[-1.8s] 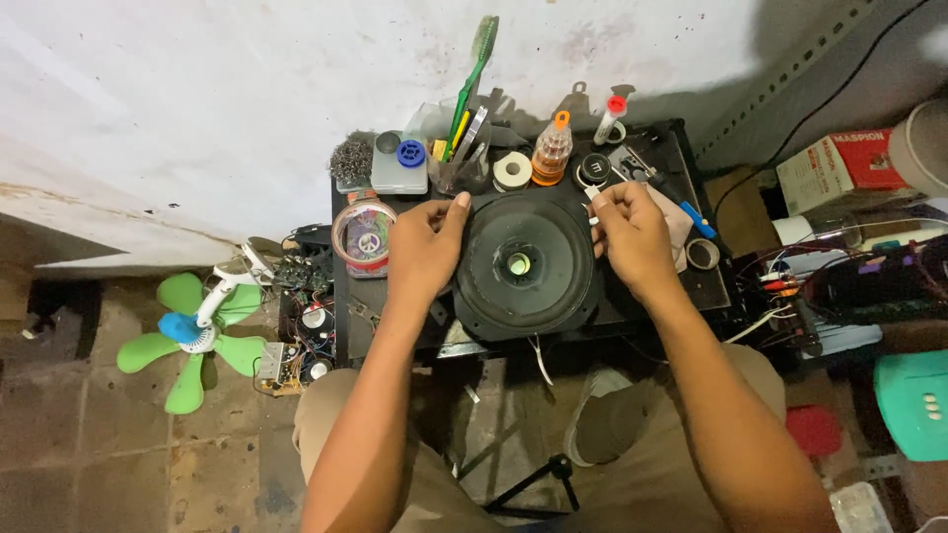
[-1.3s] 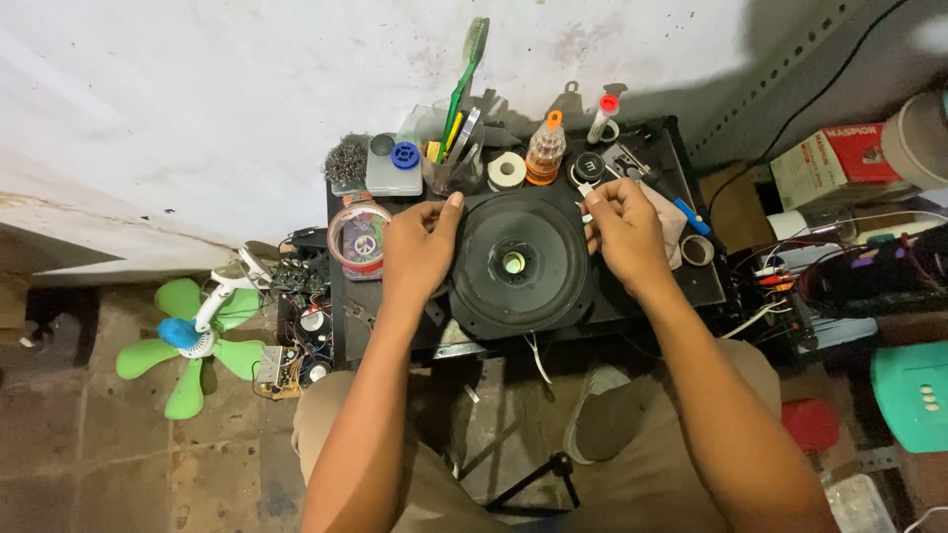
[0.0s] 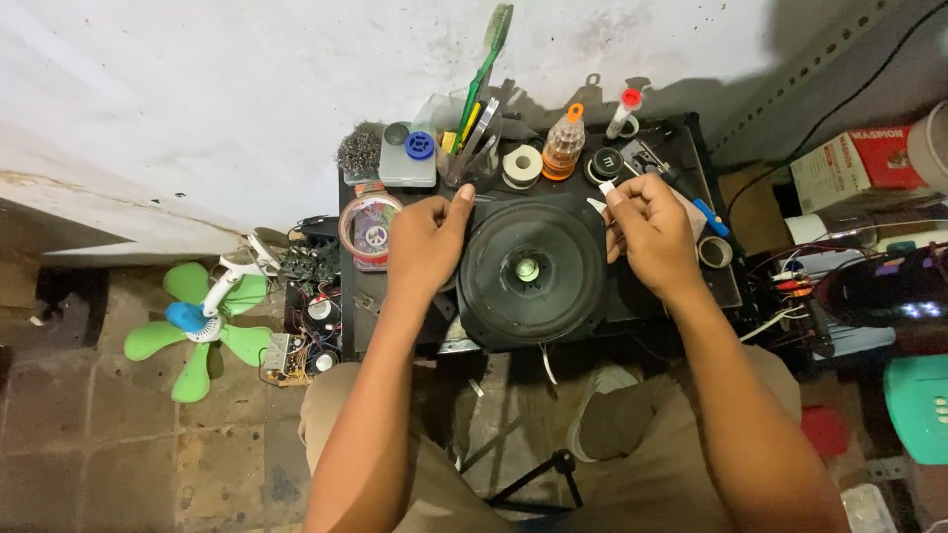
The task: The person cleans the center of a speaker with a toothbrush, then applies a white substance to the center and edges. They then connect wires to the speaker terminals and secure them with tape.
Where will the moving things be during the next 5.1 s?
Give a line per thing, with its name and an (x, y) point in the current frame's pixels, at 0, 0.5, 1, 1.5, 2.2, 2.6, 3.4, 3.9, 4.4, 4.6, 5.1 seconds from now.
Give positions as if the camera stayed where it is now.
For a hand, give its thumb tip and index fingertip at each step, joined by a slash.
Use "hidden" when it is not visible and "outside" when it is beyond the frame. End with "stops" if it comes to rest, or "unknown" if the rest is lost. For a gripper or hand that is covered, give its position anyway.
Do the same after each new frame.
black round speaker: (530, 269) (530, 268) (530, 268) (531, 275) (528, 258) (528, 253) stops
small white strip: (609, 190) (610, 189) (609, 189) (615, 188) (602, 189) (597, 190) (622, 292) stops
left hand: (462, 190)/(462, 231) (460, 188)/(463, 228) (459, 196)/(465, 222) (462, 192)/(465, 238) (468, 196)/(470, 215) (476, 195)/(462, 200) (488, 327)/(495, 330) (535, 330)/(533, 337) (528, 324)/(528, 328) stops
right hand: (614, 193)/(610, 200) (613, 191)/(609, 200) (613, 193)/(610, 199) (619, 192)/(617, 199) (609, 194)/(607, 199) (603, 192)/(601, 200) (575, 330)/(580, 323) (549, 324)/(555, 334) (556, 320)/(553, 315) stops

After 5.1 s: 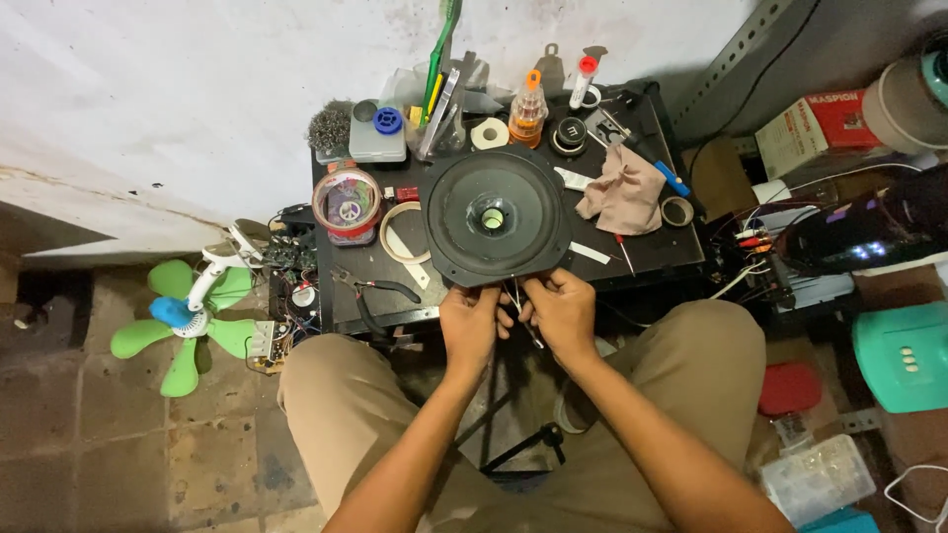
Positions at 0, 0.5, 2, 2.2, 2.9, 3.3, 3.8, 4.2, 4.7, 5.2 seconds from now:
white speaker wire: (526, 320) (528, 322) (509, 300) (509, 299) (525, 323) (525, 320) (524, 317) (520, 314) (510, 297) (511, 297)
left hand: (496, 283)/(497, 291) (498, 283)/(502, 294) (498, 284)/(506, 298) (498, 283)/(505, 296) (511, 291)/(514, 301) (510, 289)/(515, 306) (509, 290)/(510, 307) (498, 284)/(503, 298) (492, 285)/(496, 300) (486, 285)/(493, 298)
right hand: (528, 282)/(523, 283) (528, 283)/(525, 280) (526, 287)/(525, 287) (525, 286)/(526, 296) (523, 287)/(517, 288) (526, 287)/(521, 287) (527, 288)/(522, 282) (525, 288)/(523, 285) (509, 296)/(512, 293) (513, 294)/(517, 295)

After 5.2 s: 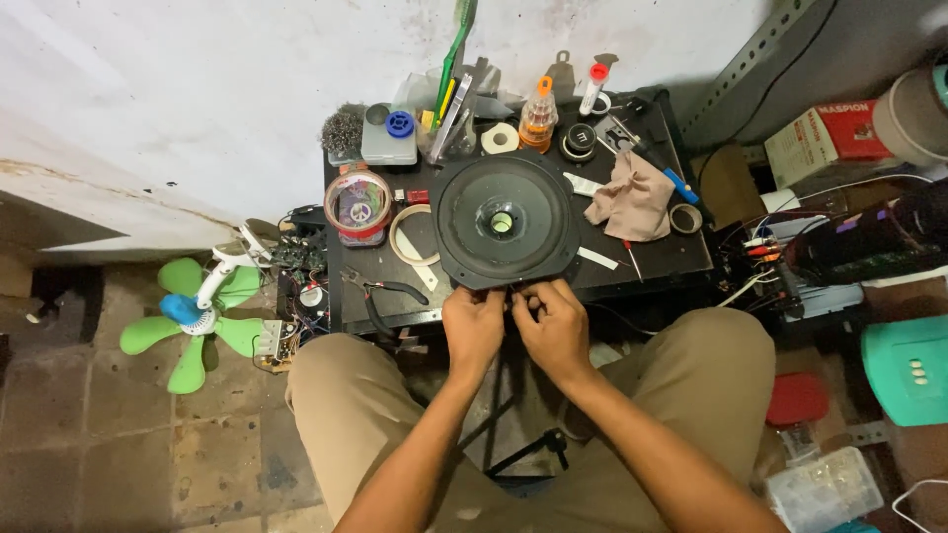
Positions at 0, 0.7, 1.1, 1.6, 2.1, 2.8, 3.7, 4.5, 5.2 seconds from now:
white speaker wire: (518, 301) (518, 300) (524, 298) (525, 307) (525, 298) (538, 326) stops
left hand: (493, 288)/(500, 302) (498, 285)/(501, 301) (514, 298)/(512, 305) (511, 297)/(515, 315) (511, 296)/(514, 319) (512, 293)/(513, 311) (505, 290)/(505, 295) (503, 289)/(505, 297) (511, 297)/(508, 297)
right hand: (521, 297)/(524, 299) (523, 295)/(526, 296) (532, 292)/(536, 302) (534, 293)/(540, 311) (537, 292)/(539, 306) (537, 291)/(533, 294) (532, 287)/(533, 292) (529, 287)/(527, 304) (528, 292)/(526, 298)

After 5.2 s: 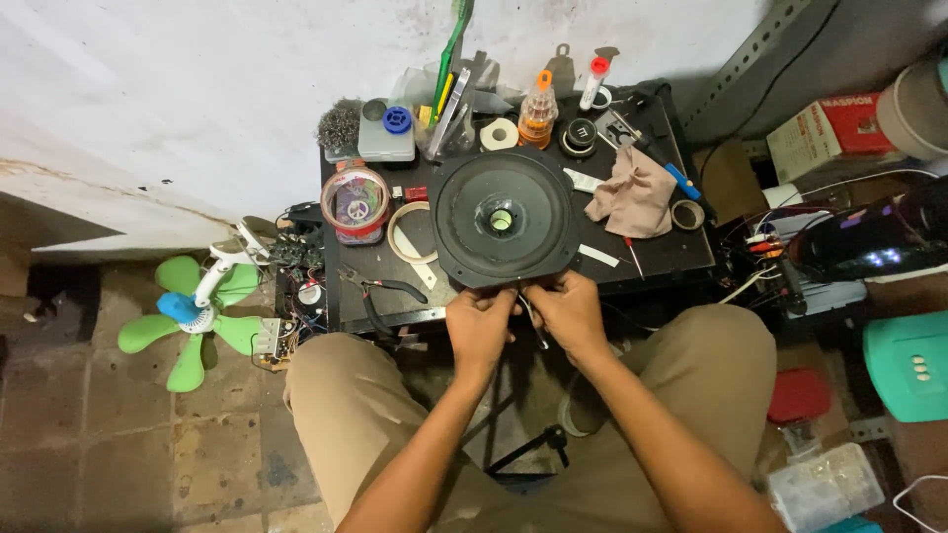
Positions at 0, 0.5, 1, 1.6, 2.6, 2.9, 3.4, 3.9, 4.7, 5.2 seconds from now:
white speaker wire: (532, 318) (531, 319) (521, 302) (515, 300) (513, 298) (511, 298) (512, 297) (512, 296) (511, 299) (518, 294)
left hand: (510, 294)/(507, 294) (507, 296)/(505, 293) (506, 294)/(507, 296) (497, 287)/(500, 297) (489, 289)/(493, 300) (494, 291)/(499, 302) (492, 292)/(492, 310) (495, 292)/(495, 307) (499, 286)/(500, 307) (515, 280)/(506, 282)
right hand: (528, 289)/(526, 295) (531, 289)/(531, 294) (519, 303)/(522, 294) (515, 299)/(518, 295) (516, 294)/(512, 294) (511, 296)/(508, 296) (512, 299)/(507, 296) (514, 299)/(508, 297) (524, 288)/(518, 281) (529, 287)/(522, 284)

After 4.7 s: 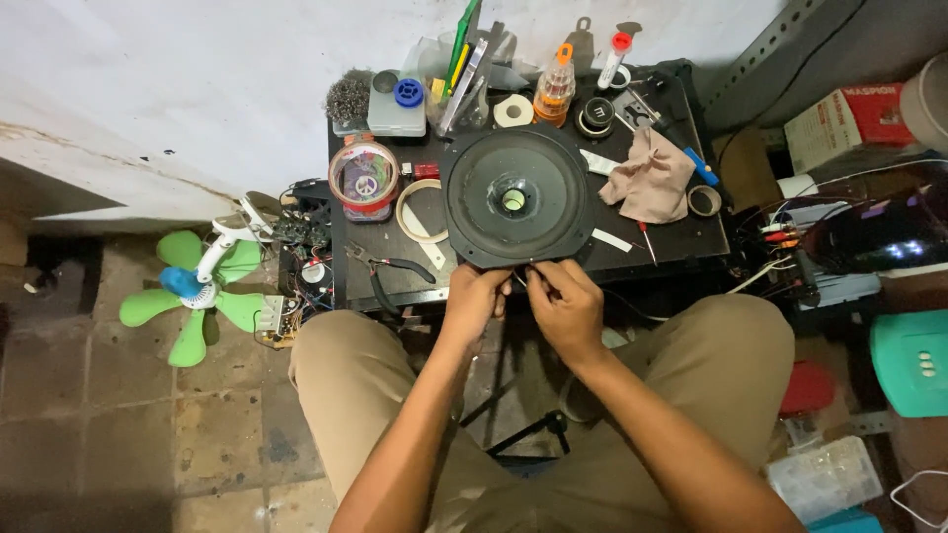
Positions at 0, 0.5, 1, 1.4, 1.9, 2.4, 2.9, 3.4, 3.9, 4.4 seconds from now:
left hand: (509, 268)/(510, 289) (526, 262)/(517, 264) (509, 271)/(508, 275) (494, 272)/(500, 279) (501, 271)/(517, 288) (491, 269)/(494, 276) (506, 278)/(508, 295) (506, 277)/(507, 290) stops
right hand: (535, 270)/(530, 263) (540, 270)/(534, 266) (525, 280)/(527, 279) stops

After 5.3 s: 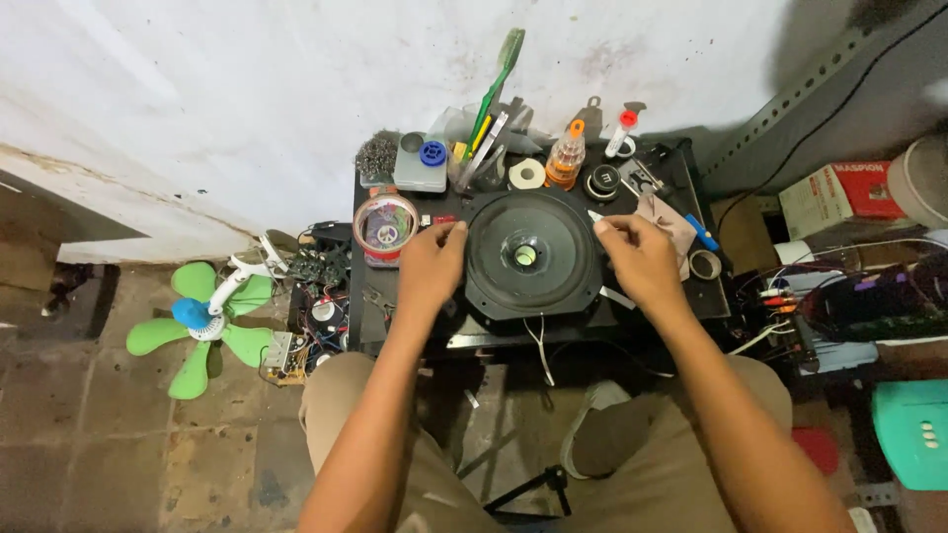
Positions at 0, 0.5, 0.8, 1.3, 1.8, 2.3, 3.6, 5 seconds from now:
right hand: (599, 224)/(604, 224) (596, 225)/(590, 223) (595, 226)/(590, 222) (594, 227)/(588, 222) (593, 228)/(588, 222) (599, 229)/(588, 237) (545, 320)/(544, 332) (544, 322)/(546, 338)

